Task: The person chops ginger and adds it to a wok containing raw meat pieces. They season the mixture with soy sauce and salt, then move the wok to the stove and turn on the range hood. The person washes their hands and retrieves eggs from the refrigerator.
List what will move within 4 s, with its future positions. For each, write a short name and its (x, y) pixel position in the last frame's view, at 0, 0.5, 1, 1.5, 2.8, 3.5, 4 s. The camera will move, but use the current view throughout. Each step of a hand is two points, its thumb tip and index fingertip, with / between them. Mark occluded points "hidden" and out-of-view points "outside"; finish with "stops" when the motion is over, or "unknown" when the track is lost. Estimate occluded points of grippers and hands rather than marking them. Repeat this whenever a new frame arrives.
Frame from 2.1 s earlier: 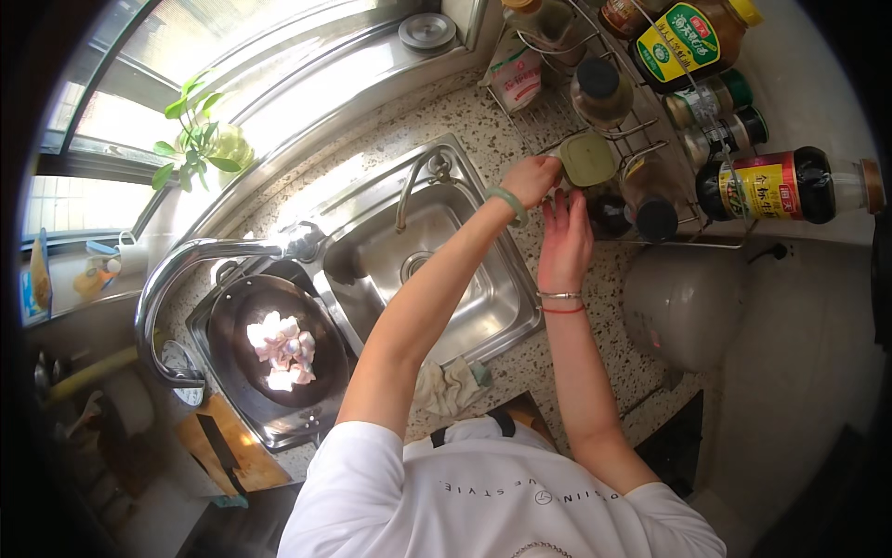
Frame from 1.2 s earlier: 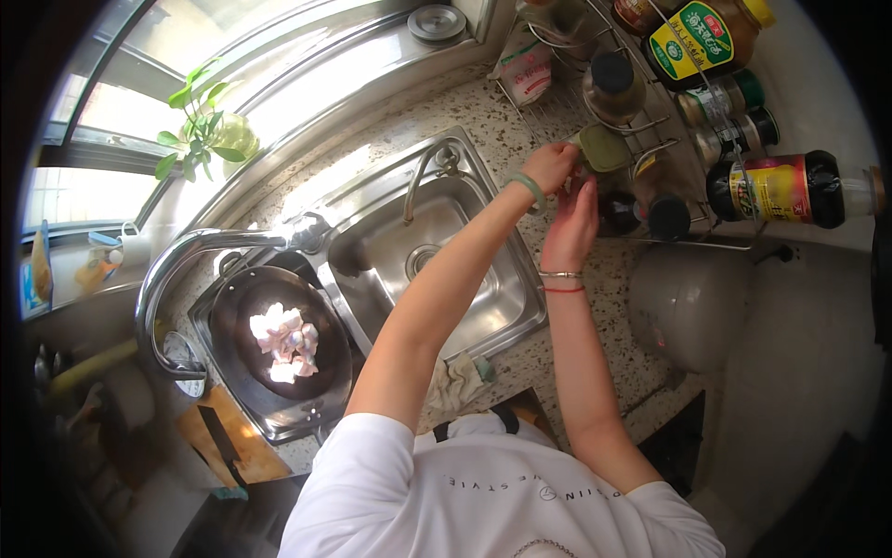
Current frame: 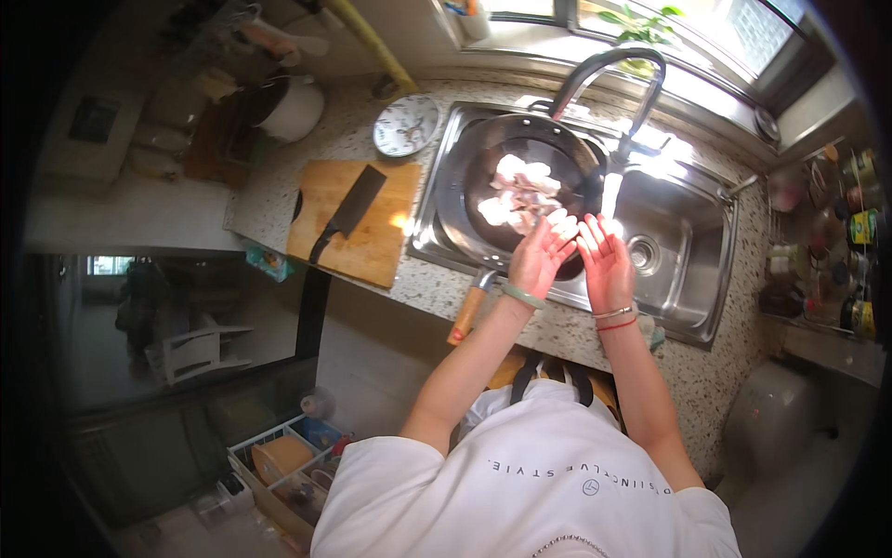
left hand: (540, 217)/(560, 211) (469, 234)/(477, 228) (453, 211)/(460, 204) (412, 143)/(420, 142) (401, 96)/(405, 94) stops
right hand: (620, 232)/(600, 216) (515, 225)/(513, 219) (487, 208)/(477, 203) (423, 184)/(420, 184) (403, 127)/(400, 129) (397, 132)/(396, 133) (384, 128)/(390, 112)

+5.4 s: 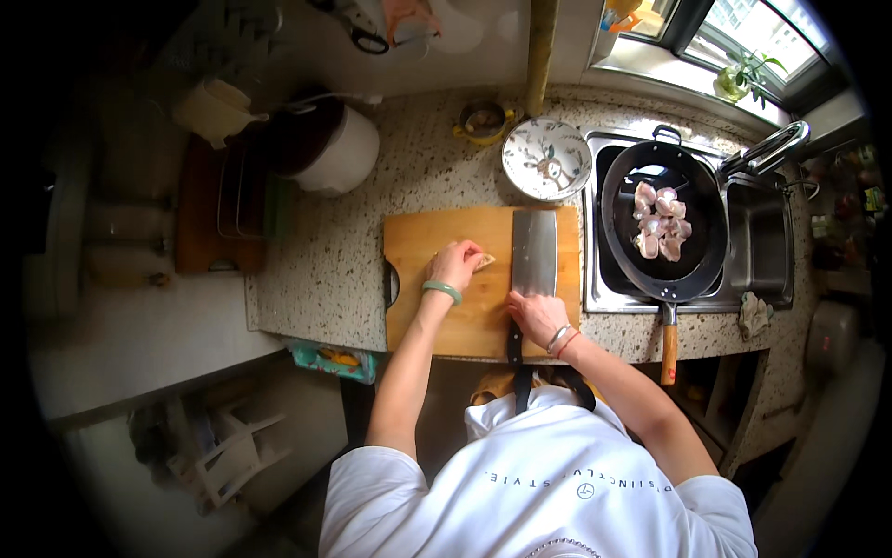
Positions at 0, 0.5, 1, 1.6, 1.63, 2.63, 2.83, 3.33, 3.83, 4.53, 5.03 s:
piece of ginger: (484, 261) (483, 265) (483, 265) (483, 265) (483, 265) (483, 265) (483, 265) (483, 265) (483, 265) (483, 294) (491, 299)
small yellow two-handled cup: (484, 121) (486, 120) (462, 158) (458, 160) (458, 159) (451, 159) stops
left hand: (480, 251)/(476, 250) (489, 127)/(491, 125) (470, 166)/(468, 158) (457, 164)/(458, 164) (459, 164)/(459, 163) (364, 352)/(362, 344) (342, 367)/(340, 363) (413, 303)/(411, 299) (480, 278)/(479, 272) (482, 300)/(477, 289) (488, 303)/(487, 296)
right hand: (511, 308)/(515, 304) (524, 219)/(520, 222) (500, 155)/(493, 153) (490, 178)/(485, 179) (490, 178)/(485, 179) (381, 337)/(378, 338) (356, 350)/(354, 357) (442, 302)/(442, 307) (509, 289)/(508, 290) (500, 302)/(505, 296) (510, 331)/(515, 304)

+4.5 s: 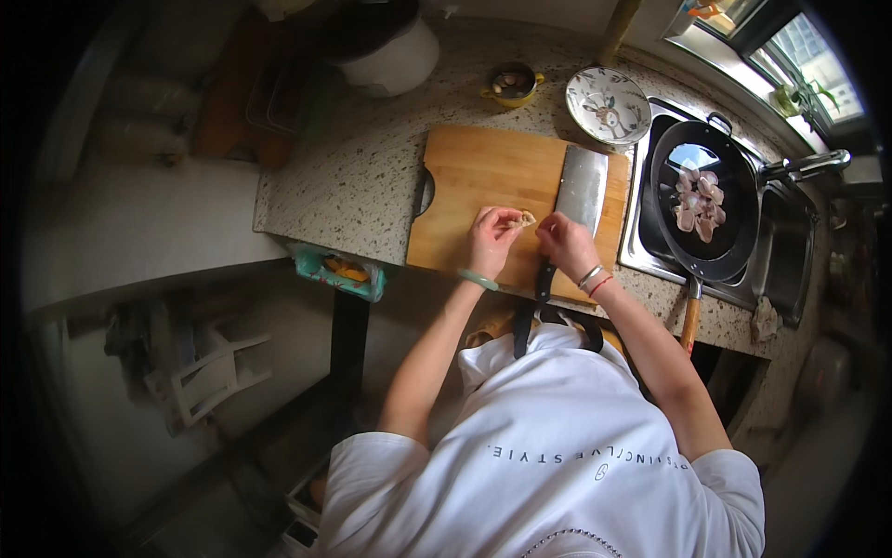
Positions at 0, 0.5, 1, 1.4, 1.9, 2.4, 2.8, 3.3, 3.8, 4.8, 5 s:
cleaver with black handle: (577, 202) (576, 208) (581, 212) (593, 206) (581, 219) (578, 224) (569, 219) (576, 220) (567, 214) (569, 211) (559, 213)
piece of ginger: (521, 219) (526, 228) (528, 231) (556, 233) (559, 232) (559, 236) (560, 240) (558, 234) (558, 239) stops
left hand: (519, 225)/(515, 213) (521, 232)/(522, 224) (526, 235)/(526, 224) (552, 237)/(553, 228) (559, 239)/(553, 236) (561, 241)/(554, 239) (560, 242)/(552, 240) (558, 239)/(551, 237) (557, 241)/(551, 239) (557, 240)/(551, 237) (549, 241)/(545, 236)
right hand: (536, 232)/(542, 227) (540, 265)/(549, 239) (554, 272)/(556, 253) (604, 277)/(619, 243) (586, 265)/(586, 271) (585, 268)/(587, 275) (575, 261)/(576, 262) (581, 263)/(583, 270) (572, 257)/(574, 260) (571, 255)/(571, 257) (576, 260)/(578, 250)

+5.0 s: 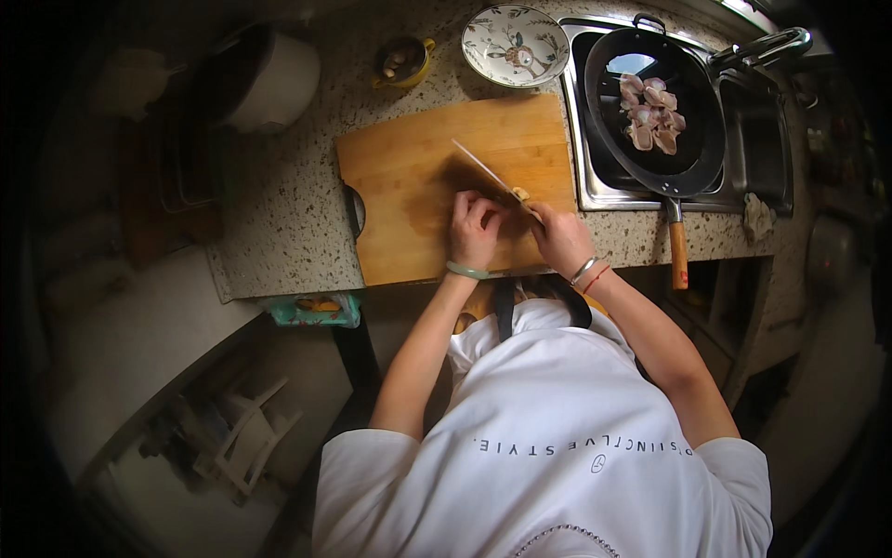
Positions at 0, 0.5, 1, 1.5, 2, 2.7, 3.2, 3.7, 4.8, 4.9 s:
cleaver with black handle: (499, 183) (521, 185) (519, 189) (515, 192) (498, 177) (511, 187) (498, 176) (496, 174) (518, 201) (519, 200)
right hand: (535, 223)/(535, 211) (545, 229)/(543, 228) (546, 233)/(546, 233) (537, 233)/(542, 237) (523, 217)/(526, 217) (534, 232)/(538, 235) (521, 218)/(522, 215) (523, 211)/(525, 206) (549, 237)/(555, 239) (551, 238)/(555, 238)

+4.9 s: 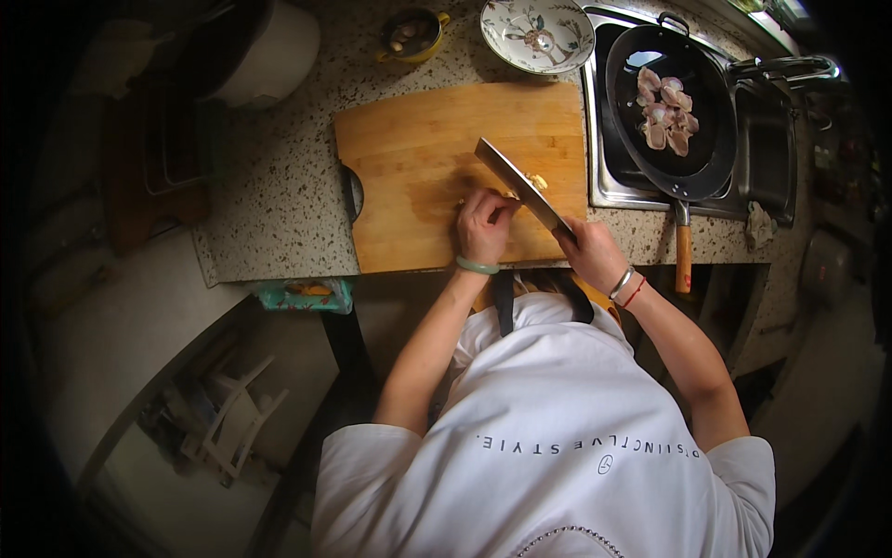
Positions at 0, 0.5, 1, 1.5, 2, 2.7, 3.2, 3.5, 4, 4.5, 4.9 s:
cleaver with black handle: (528, 191) (511, 173) (521, 187) (507, 175) (517, 163) (515, 130) (519, 128) (520, 127) (521, 128) stops
piece of ginger: (511, 195) (514, 199) (510, 197) (511, 202) (514, 197) (525, 182) stops
left hand: (512, 204)/(509, 204) (513, 204)/(507, 205) (510, 205)/(508, 205) (511, 207)/(505, 206) (507, 210)/(500, 203) (516, 202)/(511, 185) (505, 197)/(498, 195) (501, 197)/(496, 192) (491, 192)/(492, 183) (504, 195)/(498, 185) (499, 190)/(494, 187)
right hand: (559, 234)/(563, 233) (535, 217)/(536, 214) (552, 229)/(554, 226) (533, 216)/(538, 214) (542, 212)/(546, 204) (541, 165)/(551, 126) (546, 165)/(555, 123) (550, 167)/(556, 129) (554, 170)/(557, 136) (535, 196)/(530, 170) (528, 193)/(524, 179)

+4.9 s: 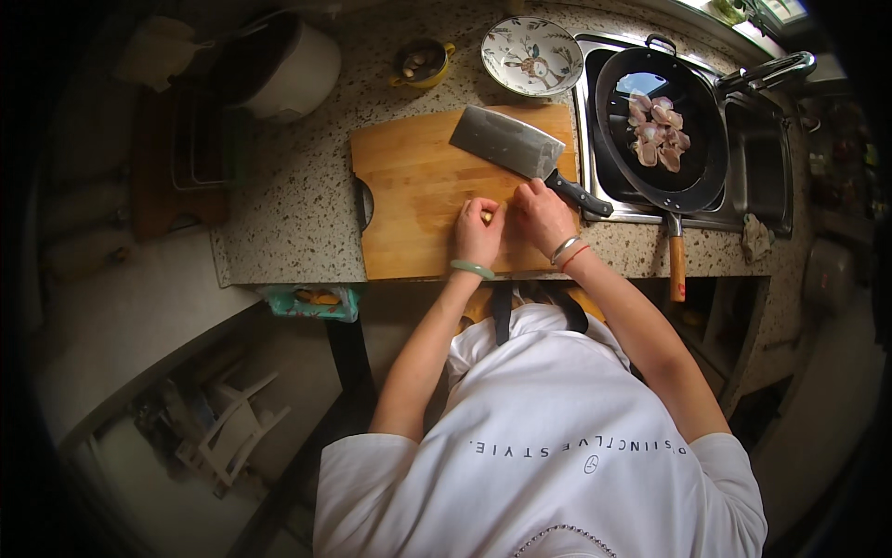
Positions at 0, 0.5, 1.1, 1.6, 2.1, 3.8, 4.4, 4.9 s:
piece of ginger: (517, 201) (526, 198) (553, 204) (677, 170) hidden hidden hidden hidden
left hand: (498, 206)/(494, 203) (516, 216)/(513, 205) (534, 204)/(528, 202) (635, 145)/(632, 146) (648, 122)/(640, 98) (692, 165)/(686, 142) (849, 197)/(846, 167) (853, 190)/(851, 172)
right hand: (525, 208)/(522, 195) (531, 203)/(534, 196) (556, 186)/(554, 190) (690, 162)/(679, 156) (725, 168)/(709, 161) (755, 181)/(739, 163) (868, 202)/(867, 191) unknown

